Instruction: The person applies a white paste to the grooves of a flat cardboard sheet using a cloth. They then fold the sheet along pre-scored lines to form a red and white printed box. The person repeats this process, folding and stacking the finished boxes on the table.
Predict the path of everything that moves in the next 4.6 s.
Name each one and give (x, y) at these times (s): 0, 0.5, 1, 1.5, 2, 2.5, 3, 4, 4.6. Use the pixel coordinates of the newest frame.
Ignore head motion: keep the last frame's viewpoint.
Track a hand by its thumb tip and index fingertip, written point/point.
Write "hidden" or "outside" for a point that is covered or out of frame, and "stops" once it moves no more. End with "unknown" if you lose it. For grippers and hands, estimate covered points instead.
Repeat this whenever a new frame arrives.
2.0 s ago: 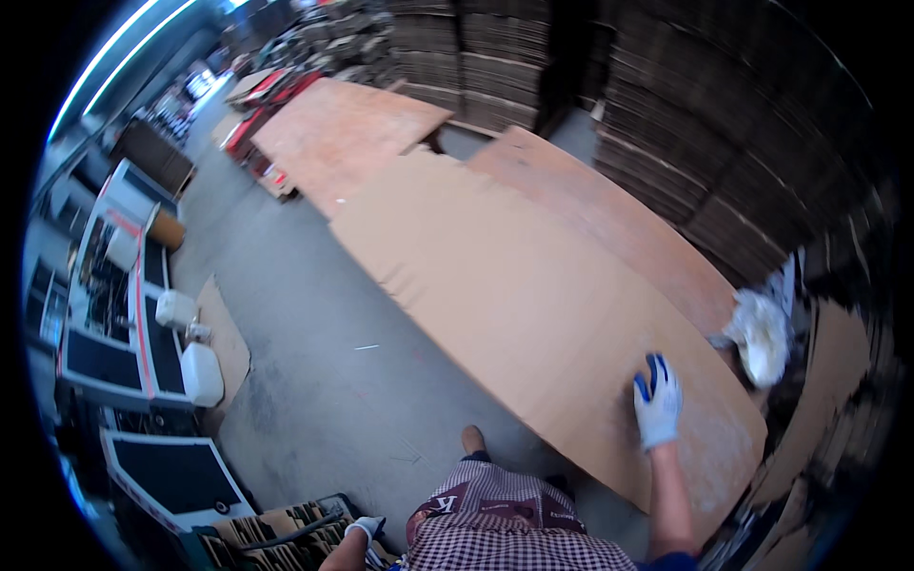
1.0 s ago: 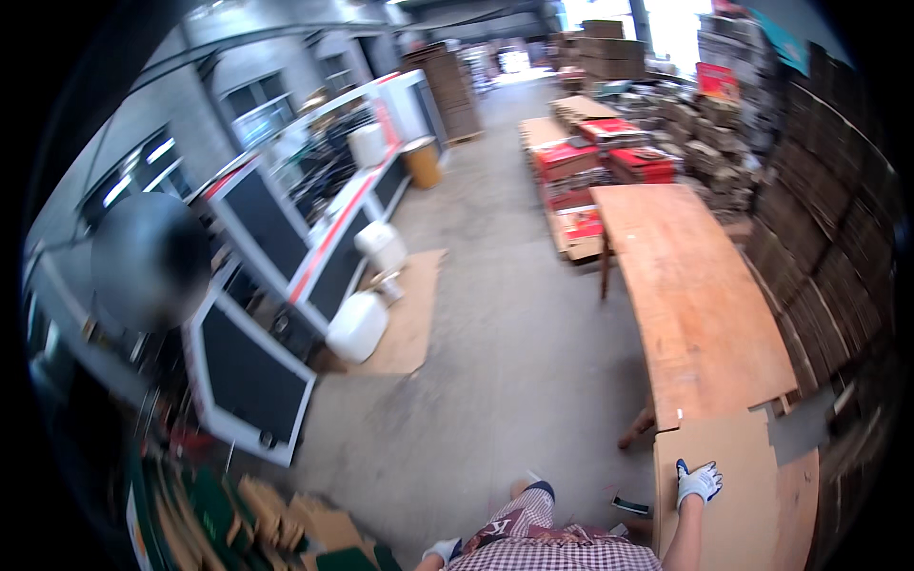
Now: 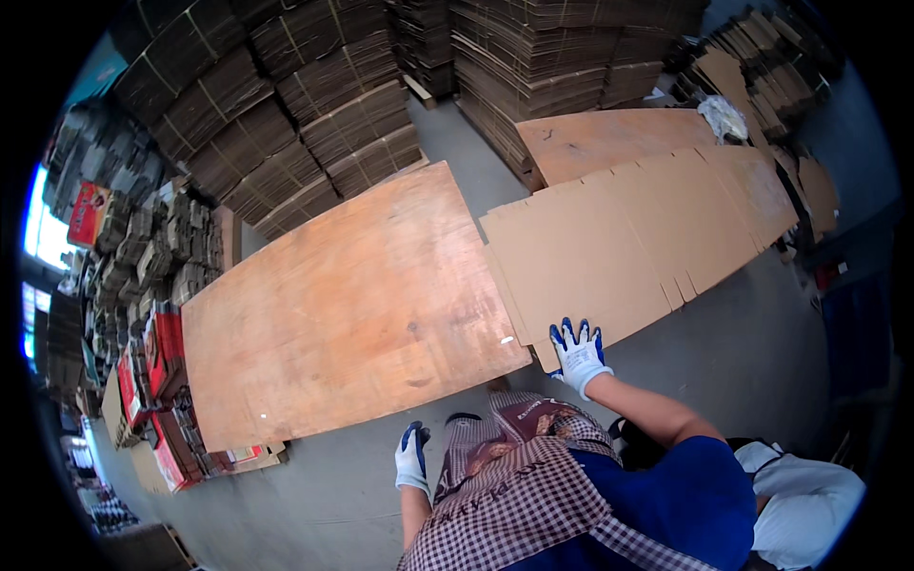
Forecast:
red printed cardboard box blank: (628, 246) (574, 229) (421, 345) (417, 356) (416, 357) (387, 351) (388, 349) (390, 347) (399, 350)
left hand: (409, 429)/(416, 422) (428, 343)/(449, 345) (339, 369)/(338, 363) (418, 354)/(402, 323) (417, 356)/(404, 328) (422, 324)/(416, 316) (416, 322)/(412, 308) (434, 322)/(424, 290) (433, 320)/(423, 291)
right hand: (551, 374)/(554, 327) (574, 369)/(587, 315) (471, 387)/(468, 399) (480, 420)/(495, 423) (558, 370)/(561, 368) (455, 309)/(453, 290) (427, 295)/(422, 273) (432, 299)/(431, 265) (452, 388)/(459, 358)

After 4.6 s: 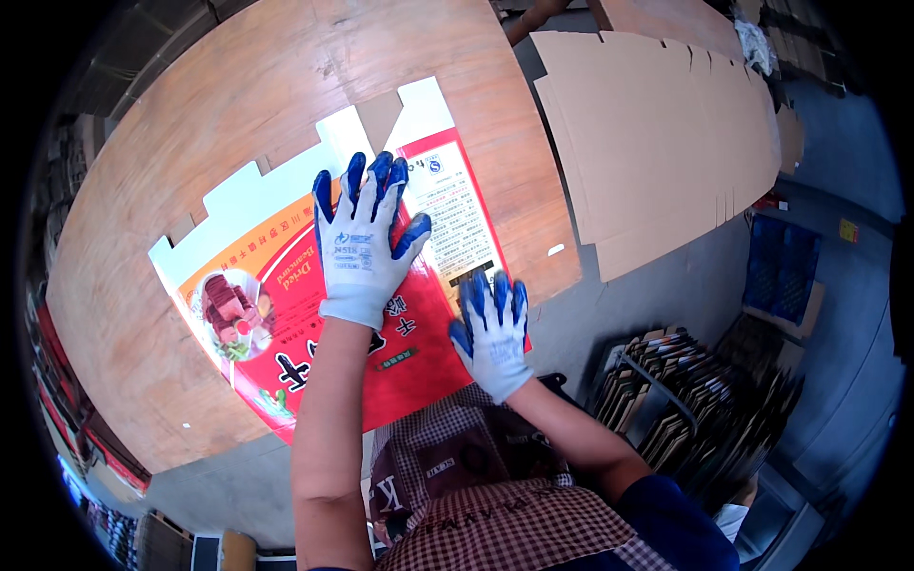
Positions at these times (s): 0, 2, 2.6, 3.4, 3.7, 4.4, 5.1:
red printed cardboard box blank: (347, 268) (295, 326) (295, 326) hidden hidden hidden hidden
red printed cardboard box blank: (660, 143) (486, 158) (466, 132) (394, 246) (397, 217) (438, 182) (531, 195)
left hand: (418, 224)/(398, 170) (487, 252)/(452, 198) (437, 263)/(372, 219) (272, 362)/(227, 373) (274, 331)/(233, 334) (371, 263)/(310, 256) (528, 231)/(472, 217)
right hand: (451, 326)/(462, 282) (627, 236)/(596, 204) (613, 207)/(586, 186) (554, 357)/(535, 313) (553, 328)/(548, 294) (491, 196)/(465, 148) (594, 193)/(580, 148)

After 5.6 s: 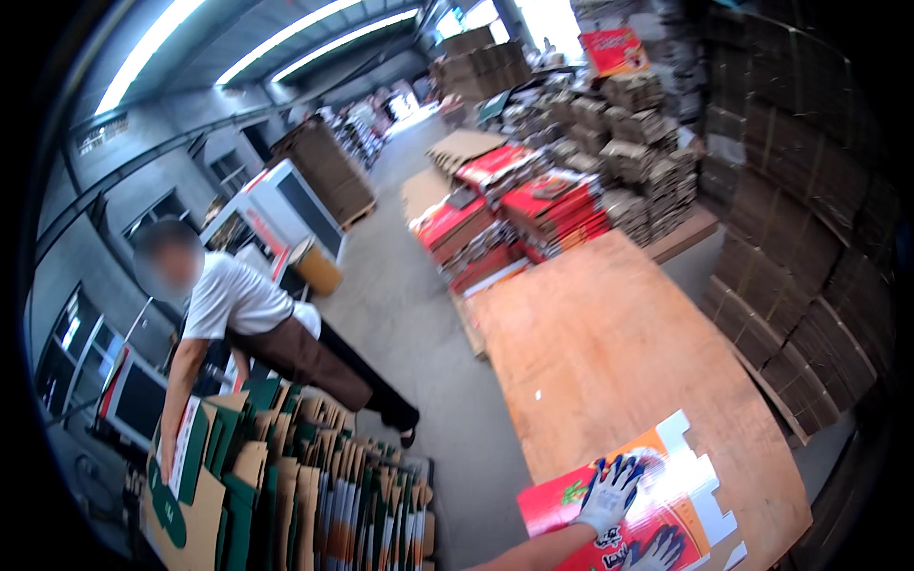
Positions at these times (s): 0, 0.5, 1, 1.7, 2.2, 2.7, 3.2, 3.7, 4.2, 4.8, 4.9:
red printed cardboard box blank: (636, 514) (621, 549) outside outside outside outside outside hidden hidden hidden hidden
left hand: (631, 491)/(638, 466) (628, 521)/(635, 498) (628, 565)/(638, 541) outside outside outside outside outside unknown
right hand: (635, 545)/(666, 528) outside/(663, 555) outside outside outside outside unknown

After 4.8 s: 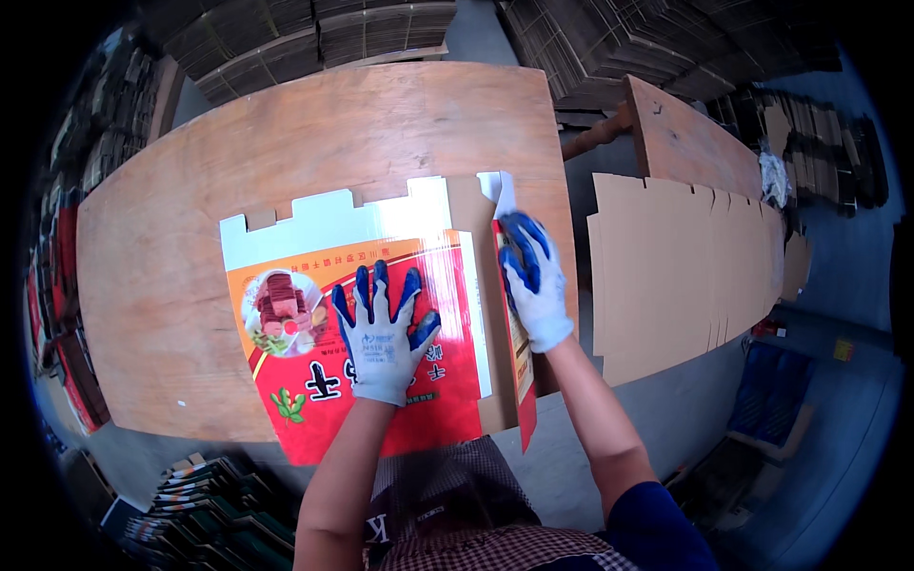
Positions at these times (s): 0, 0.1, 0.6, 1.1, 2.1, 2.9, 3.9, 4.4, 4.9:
red printed cardboard box blank: (374, 317) (377, 315) (374, 317) (379, 320) (380, 310) (383, 284) (417, 302) (387, 296) (387, 296)
right hand: (505, 262)/(508, 229) (486, 243)/(487, 207) (467, 242)/(466, 211) (468, 242)/(483, 214) (456, 342)/(481, 307) (469, 311)/(495, 280) (484, 353)/(523, 316) (551, 373)/(587, 332) (586, 345)/(608, 308)

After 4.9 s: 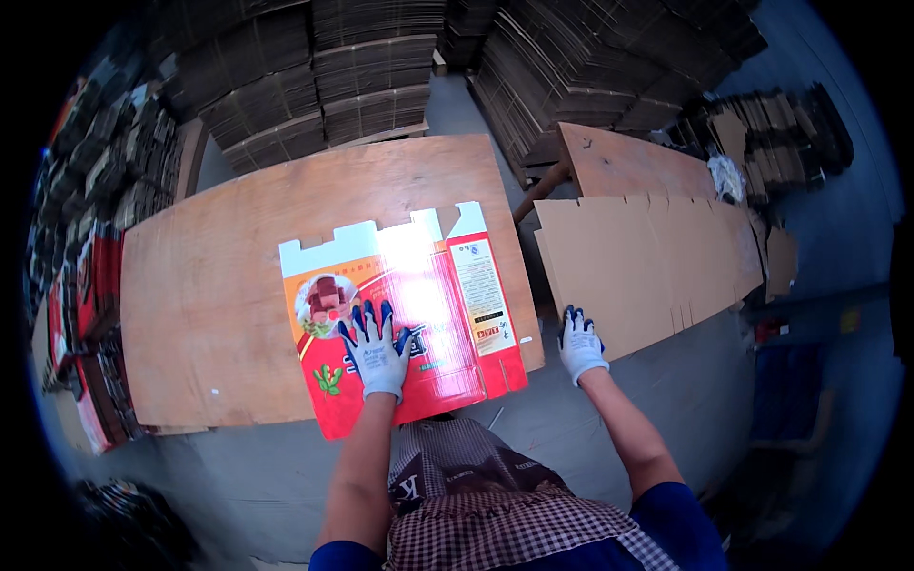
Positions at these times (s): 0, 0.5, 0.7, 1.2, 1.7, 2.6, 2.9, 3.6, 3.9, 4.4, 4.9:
red printed cardboard box blank: (646, 271) (615, 234) (487, 276) (403, 310) (408, 321) (396, 322) (395, 323) (393, 326) (397, 318) stops
left hand: (409, 338)/(383, 305) (404, 335)/(383, 306) (368, 326)/(365, 311) (308, 346)/(298, 329) (441, 311)/(424, 279) (444, 323)/(428, 295) (445, 323)/(428, 298) (440, 321)/(424, 288) (439, 318)/(423, 282) (421, 320)/(408, 292) (370, 343)/(335, 312)
right hand: (560, 338)/(572, 306) (744, 294)/(737, 265) (608, 300)/(607, 280) (488, 344)/(494, 312) (476, 364)/(492, 337) (468, 260)/(467, 230) (456, 264)/(447, 238) (451, 268)/(453, 244) (461, 325)/(468, 299) (548, 336)/(573, 290) (690, 294)/(694, 258)

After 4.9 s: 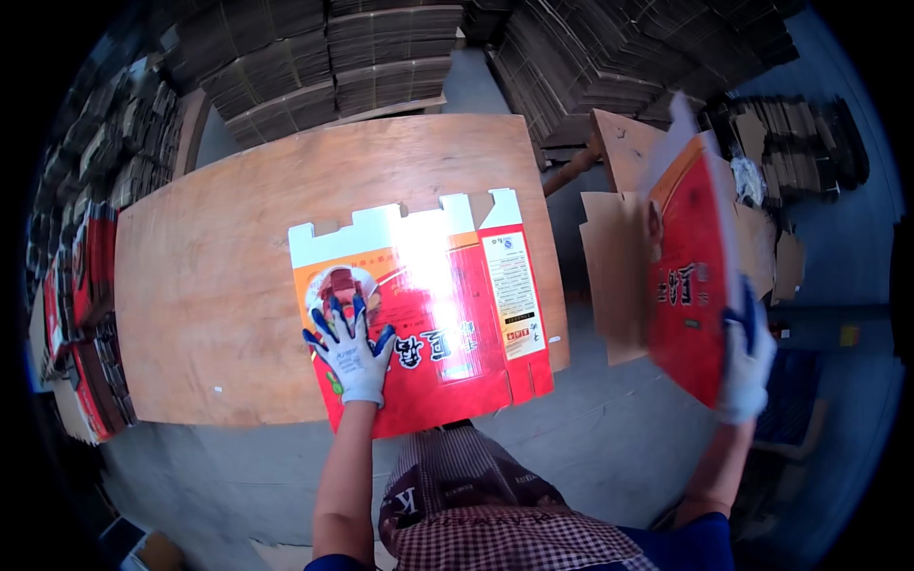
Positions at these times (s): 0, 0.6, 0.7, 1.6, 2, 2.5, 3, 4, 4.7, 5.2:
red printed cardboard box blank: (688, 264) (409, 311) (415, 310) (428, 298) (421, 302) (420, 304) (422, 304) (421, 313) hidden hidden
red printed cardboard box blank: hidden (670, 262) (670, 262) (670, 262) (670, 262) (670, 262) (670, 262) (688, 281) (428, 310) (427, 305)
left hand: (392, 337)/(354, 301) (341, 342)/(318, 310) (342, 339)/(322, 307) (479, 307)/(466, 275) (480, 306)/(467, 277) (476, 299)/(463, 271) (472, 297)/(462, 264) (349, 319)/(327, 298) (390, 309)/(377, 275) (471, 303)/(453, 266)
right hand: (735, 319)/(742, 283) (527, 340)/(531, 314) (531, 343)/(535, 319) (564, 267)/(561, 252) (494, 237)/(490, 217) (490, 241)/(487, 220) (496, 295)/(504, 268) (772, 332)/(782, 293) (513, 346)/(523, 318) (588, 274)/(583, 265)

